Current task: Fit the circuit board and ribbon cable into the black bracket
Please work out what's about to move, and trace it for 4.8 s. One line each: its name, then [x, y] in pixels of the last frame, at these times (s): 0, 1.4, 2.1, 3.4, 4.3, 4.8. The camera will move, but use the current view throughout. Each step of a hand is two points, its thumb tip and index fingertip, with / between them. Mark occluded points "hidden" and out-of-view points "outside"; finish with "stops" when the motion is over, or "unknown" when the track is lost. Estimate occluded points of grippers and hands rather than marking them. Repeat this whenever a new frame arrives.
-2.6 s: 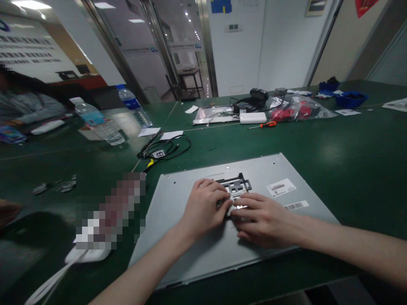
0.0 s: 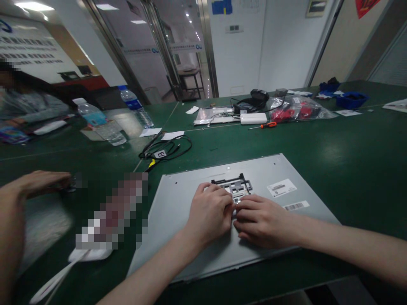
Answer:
gray display panel with black bracket: [230, 218] [230, 218] [230, 218] [227, 219] [382, 181] [383, 180]
small circuit board: [234, 208] [238, 204] [234, 204] outside stops
white flat ribbon cable: hidden [234, 209] [233, 204] [391, 177] stops
left hand: [232, 206]/[235, 207] [242, 223]/[234, 208] [240, 215]/[232, 199] [188, 162]/[190, 171] [189, 179]/[191, 183] [202, 186]/[203, 188]
right hand: [238, 237]/[240, 230] [251, 208]/[251, 204] [247, 212]/[240, 200] outside/[193, 250] [397, 224]/[390, 199] unknown

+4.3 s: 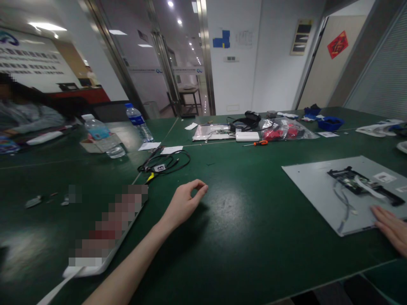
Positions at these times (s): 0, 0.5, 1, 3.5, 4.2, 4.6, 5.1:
gray display panel with black bracket: [362, 191] [363, 190] [363, 189] [254, 233] stops
small circuit board: [362, 186] [362, 186] [362, 186] [362, 186] [362, 186] [246, 231] [246, 232]
white flat ribbon cable: [368, 188] [368, 188] [368, 188] [368, 188] [250, 235] stops
left hand: [209, 187]/[209, 192] [218, 194]/[217, 196] [234, 199]/[231, 202] [243, 222]/[239, 195] [241, 209]/[241, 196] [246, 215]/[247, 211] [248, 218]/[248, 216]

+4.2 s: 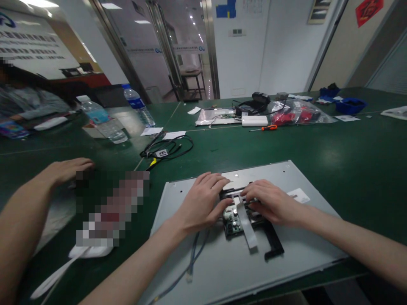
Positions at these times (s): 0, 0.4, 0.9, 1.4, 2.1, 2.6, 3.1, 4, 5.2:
white flat ribbon cable: [245, 224] [245, 228] [244, 226] [246, 224] [242, 212] [246, 213] [241, 217] [248, 229] [246, 225]
left hand: [232, 202]/[233, 187] [236, 210]/[238, 205] [238, 213]/[240, 210] [238, 211]/[243, 213] [232, 200]/[241, 198] [232, 199]/[242, 197] [235, 203]/[243, 202] [239, 209]/[244, 212] [242, 220]/[247, 216]
right hand: [252, 206]/[246, 206] [249, 214]/[241, 214] [249, 211]/[241, 212] [248, 211]/[240, 208] [252, 205]/[247, 197] [257, 202]/[243, 204] [252, 213]/[245, 217] [254, 231]/[248, 231] [253, 234]/[246, 212]

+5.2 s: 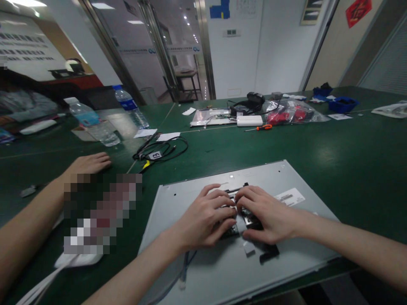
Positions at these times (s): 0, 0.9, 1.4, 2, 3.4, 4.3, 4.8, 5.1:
small circuit board: [238, 223] [249, 217] [247, 217] [248, 218] [243, 221] [246, 224] [243, 223] [242, 220]
white flat ribbon cable: [242, 226] [247, 228] [245, 229] [245, 229] [244, 228] [248, 238] [246, 244] [246, 242]
left hand: [234, 223]/[240, 218] [253, 283]/[248, 241] [253, 290]/[244, 244] [251, 293]/[245, 244] [251, 272]/[247, 244] [242, 233]/[243, 235] [242, 240]/[241, 233] [242, 239]/[240, 232]
right hand: [246, 237]/[239, 215] [267, 211]/[267, 204] [267, 209]/[269, 210] [269, 217]/[268, 209] [247, 231]/[236, 215] [247, 241]/[230, 209] [247, 243]/[230, 207] [247, 235]/[233, 204]

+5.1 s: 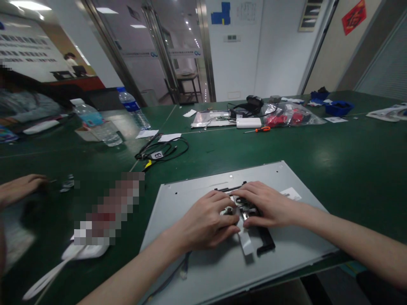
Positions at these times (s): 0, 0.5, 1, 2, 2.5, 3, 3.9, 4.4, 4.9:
left hand: [239, 230]/[238, 224] [240, 230]/[239, 223] [240, 231]/[238, 224] [241, 235]/[241, 226] [240, 232]/[239, 226] [240, 232]/[239, 225] [240, 232]/[241, 216] stops
right hand: [244, 226]/[232, 198] [244, 223]/[241, 212] [245, 222]/[238, 216] [245, 225]/[241, 217] [244, 225]/[241, 217] [245, 226]/[243, 224] [245, 225]/[238, 219] [245, 231]/[241, 227] [246, 233]/[242, 231]

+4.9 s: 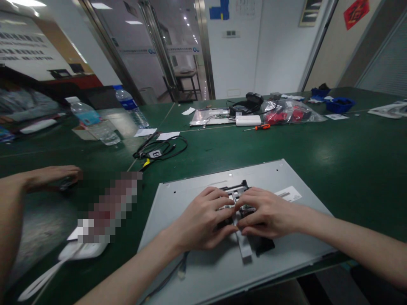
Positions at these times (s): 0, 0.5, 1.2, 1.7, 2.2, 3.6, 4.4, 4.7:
white flat ribbon cable: [242, 235] [243, 233] [239, 225] [240, 222] [238, 220] [241, 228] [240, 225] [241, 225]
left hand: [238, 229]/[239, 217] [237, 226]/[236, 223] [237, 223]/[239, 215] [233, 219]/[236, 215] [230, 211]/[235, 211] [234, 228]/[238, 213] stops
right hand: [244, 234]/[240, 231] [242, 228]/[238, 225] [246, 240]/[245, 237] [247, 242]/[245, 239] [248, 243]/[245, 240] [243, 227]/[243, 229] [243, 227]/[238, 213] [244, 228]/[239, 210]

